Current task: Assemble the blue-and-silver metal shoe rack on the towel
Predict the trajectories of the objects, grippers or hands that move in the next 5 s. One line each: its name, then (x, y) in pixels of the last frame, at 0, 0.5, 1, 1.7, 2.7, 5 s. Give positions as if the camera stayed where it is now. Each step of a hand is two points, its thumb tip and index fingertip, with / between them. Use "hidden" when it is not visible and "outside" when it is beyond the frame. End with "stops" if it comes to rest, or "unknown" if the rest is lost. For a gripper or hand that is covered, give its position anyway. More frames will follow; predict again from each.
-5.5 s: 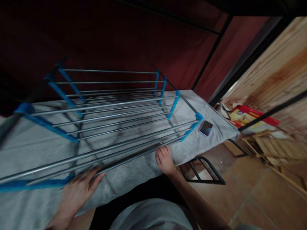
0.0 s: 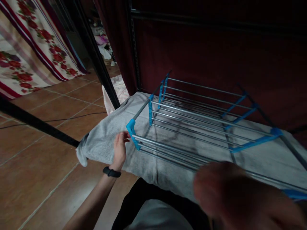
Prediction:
blue-and-silver shoe rack: (194, 131) (194, 134) (192, 133) (196, 131) (195, 128) (195, 120)
silver metal rod: (180, 164) (180, 164) (180, 164) (182, 166) (183, 167) (173, 160)
left hand: (123, 132)/(127, 134) (135, 151)/(135, 149) (139, 153)/(138, 148) (140, 151)/(140, 150) (140, 151)/(140, 150) unknown

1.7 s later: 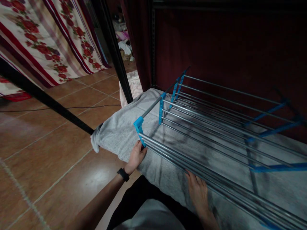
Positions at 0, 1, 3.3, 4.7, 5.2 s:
blue-and-silver shoe rack: (209, 137) (209, 134) (209, 125) (206, 130) (201, 129)
silver metal rod: (187, 172) (188, 173) (178, 163) (182, 165) (182, 165)
right hand: (187, 177)/(186, 171) (188, 177)/(187, 171) (205, 182)/(207, 182) (257, 216)/(263, 213) (261, 218)/(268, 213)

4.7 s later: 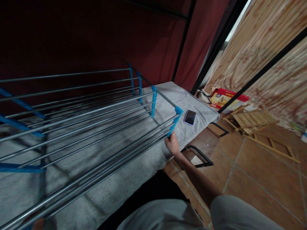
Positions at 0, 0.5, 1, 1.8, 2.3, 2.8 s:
blue-and-silver shoe rack: (106, 125) (101, 128) (110, 130) (105, 127) (110, 130) (104, 128)
silver metal rod: (126, 164) (126, 164) (134, 160) (136, 158) (136, 159) (124, 166)
right hand: (167, 138)/(167, 134) (166, 139)/(167, 133) (144, 161)/(140, 157) (147, 158)/(144, 157) (146, 159)/(142, 157) (140, 159)/(137, 157)

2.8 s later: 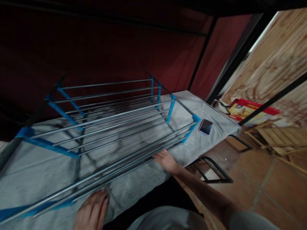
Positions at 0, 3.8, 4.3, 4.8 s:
blue-and-silver shoe rack: (127, 128) (132, 132) (136, 127) (130, 133)
silver metal rod: (138, 166) (142, 167) (145, 163) (137, 173)
left hand: (102, 211)/(107, 198) (123, 182)/(125, 175) (117, 184)/(119, 182) (104, 199)/(107, 189)

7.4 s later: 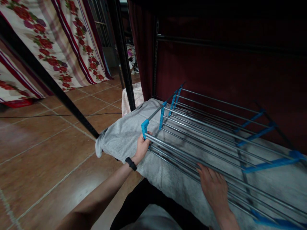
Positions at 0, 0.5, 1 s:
left hand: (151, 137)/(151, 136) (149, 141)/(148, 131) (139, 121)/(147, 123)
right hand: (198, 171)/(198, 165) (205, 173)/(204, 164) (204, 164)/(206, 160)

